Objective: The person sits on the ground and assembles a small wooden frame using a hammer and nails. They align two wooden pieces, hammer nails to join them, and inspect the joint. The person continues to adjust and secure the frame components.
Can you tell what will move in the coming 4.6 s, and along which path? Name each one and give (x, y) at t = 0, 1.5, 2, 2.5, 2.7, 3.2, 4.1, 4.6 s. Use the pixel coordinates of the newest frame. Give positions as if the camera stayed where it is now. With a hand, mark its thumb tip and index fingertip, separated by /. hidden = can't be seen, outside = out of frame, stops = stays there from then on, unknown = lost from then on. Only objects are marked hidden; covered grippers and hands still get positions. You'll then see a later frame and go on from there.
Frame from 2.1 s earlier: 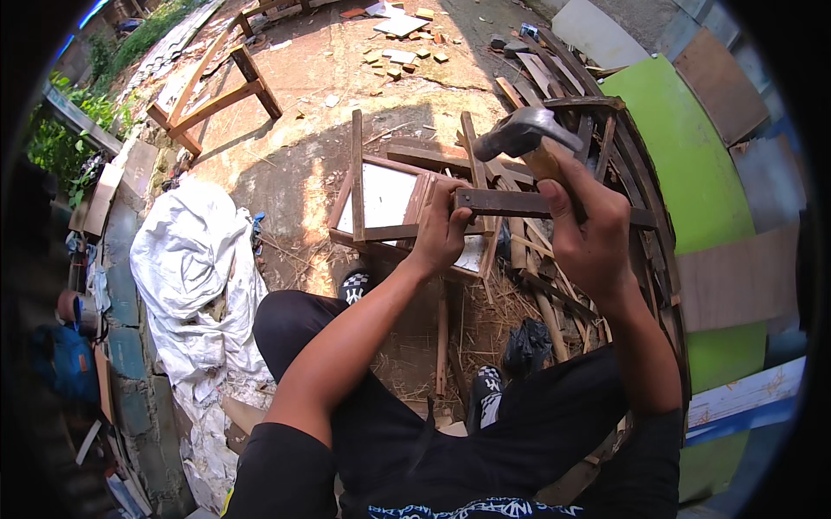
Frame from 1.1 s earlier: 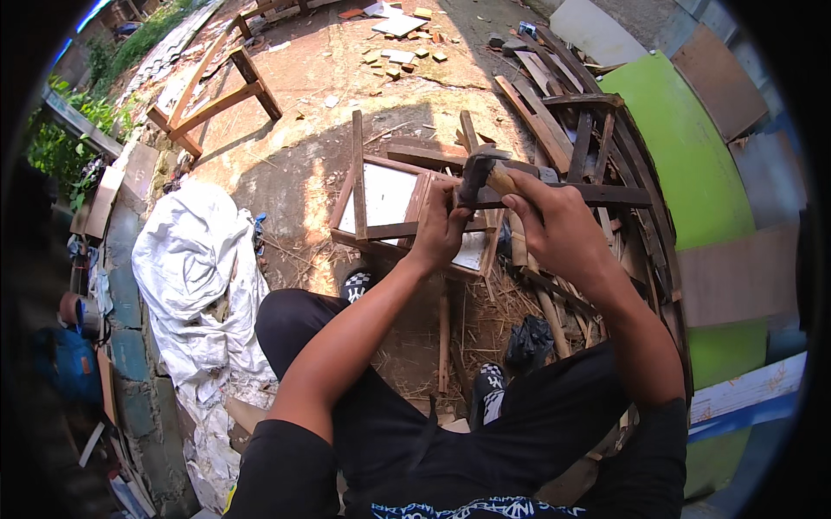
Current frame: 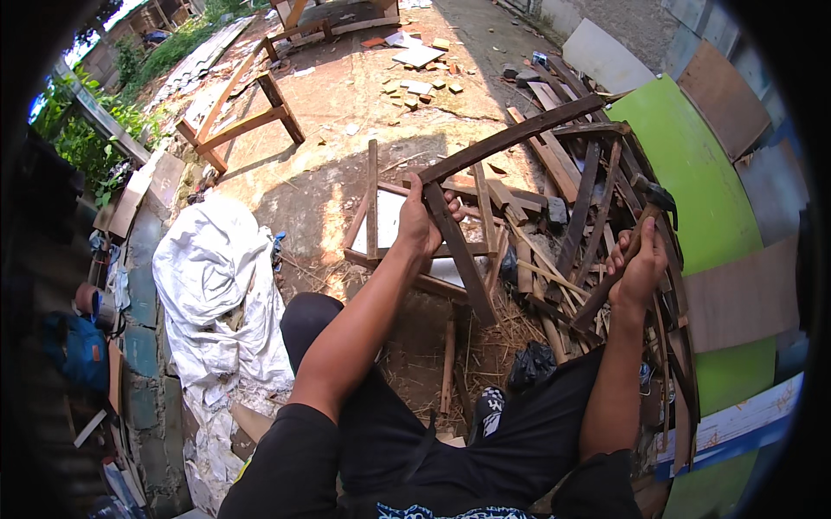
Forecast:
claw hammer with wooden handle: (628, 249) (594, 256) (592, 251) (595, 250) (598, 254) (586, 256) (596, 264) (595, 267)
L-shaped dark wooden frame piece: (483, 148) (569, 213) (568, 212) (570, 205) (572, 202) (564, 223) (570, 207) (570, 210)
left hand: (408, 172)/(442, 184) (499, 227)/(514, 252) (493, 221)/(511, 254) (490, 199)/(513, 225) (523, 205)/(523, 211) (557, 240)/(540, 216) (540, 205)/(521, 204) (533, 201)/(521, 200)
right hand: (653, 219)/(636, 215) (605, 192)/(601, 197) (602, 189)/(604, 197) (638, 196)/(624, 193) (651, 207)/(631, 198) (622, 216)/(601, 215) (636, 217)/(619, 210) (635, 220)/(620, 214)

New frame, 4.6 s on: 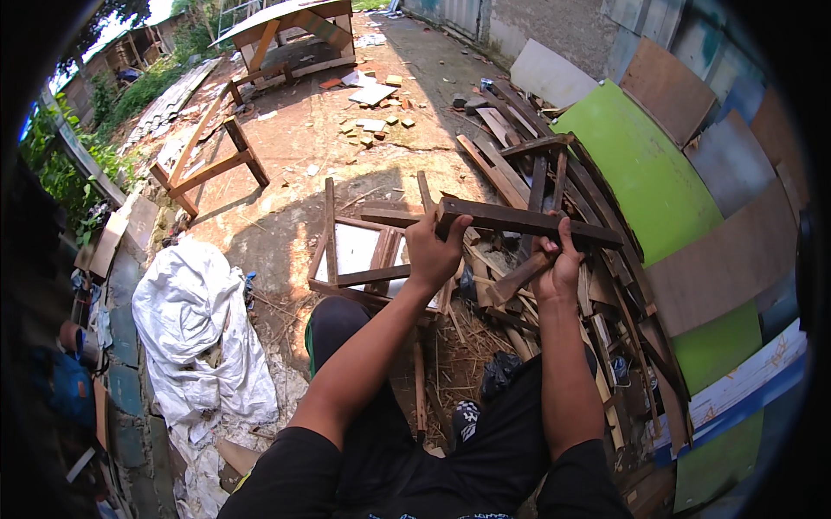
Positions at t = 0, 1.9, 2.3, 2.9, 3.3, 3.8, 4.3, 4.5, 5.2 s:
claw hammer with wooden handle: (534, 265) (467, 372) stops
L-shaped dark wooden frame piece: (504, 218) (436, 239) (434, 240) (430, 244) (432, 248) (449, 241) (463, 240) (457, 241) (432, 256)
left hand: (465, 214)/(457, 215) (362, 243)/(379, 254) (362, 243)/(381, 256) (354, 251)/(372, 261) (359, 255)/(377, 265) (377, 249)/(391, 261) (384, 244)/(404, 260) (380, 245)/(399, 259) (348, 263)/(366, 275)
right hand: (569, 217)/(555, 215) (488, 362)/(491, 363) (503, 390)/(526, 363) (505, 384)/(498, 388) (491, 395)/(491, 397) (508, 389)/(507, 390) (509, 387)/(505, 386) (508, 383)/(502, 381) (495, 393)/(495, 382)

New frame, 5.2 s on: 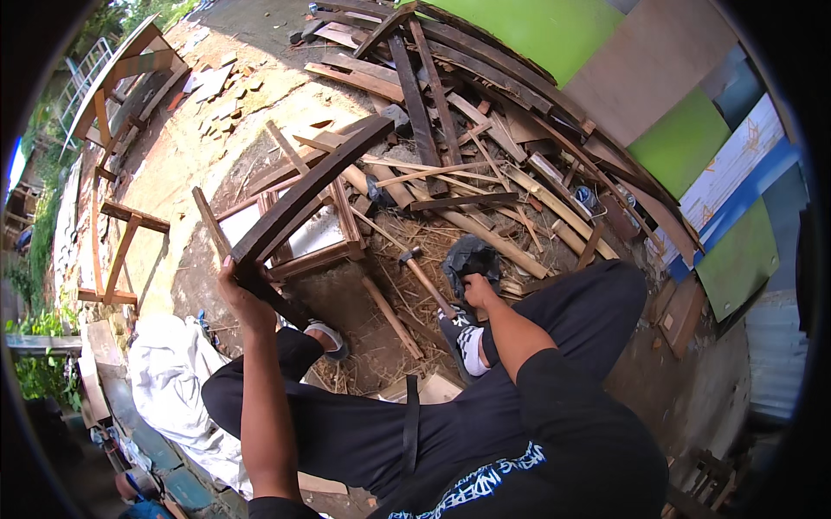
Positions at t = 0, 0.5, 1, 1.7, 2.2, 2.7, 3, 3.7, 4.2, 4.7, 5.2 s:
L-shaped dark wooden frame piece: (296, 197) (302, 208) (301, 207) (312, 192) (309, 191) (307, 173) (266, 188) (242, 171) (279, 169) (316, 166) (320, 165)
small metal nail: hidden hidden hidden hidden hidden hidden hidden (194, 205) (200, 173) (227, 201) (230, 200)
left hand: (222, 261)/(248, 258) (233, 264)/(253, 263) (237, 259)/(256, 259) (242, 243)/(265, 241) (241, 242)/(266, 242) (233, 233)/(260, 233) (204, 243)/(238, 234) (189, 215)/(214, 215) (233, 193)/(259, 191) (277, 194)/(280, 188) (293, 192)/(282, 184)
right hand: (469, 283)/(463, 273) (474, 281)/(473, 269) (467, 279)/(465, 275) (476, 273)/(473, 276) (479, 268)/(471, 270) (468, 257)/(464, 253) (434, 228)/(436, 214) (196, 200)/(187, 176) (207, 171)/(208, 164) (237, 199)/(233, 193) (240, 199)/(236, 193)

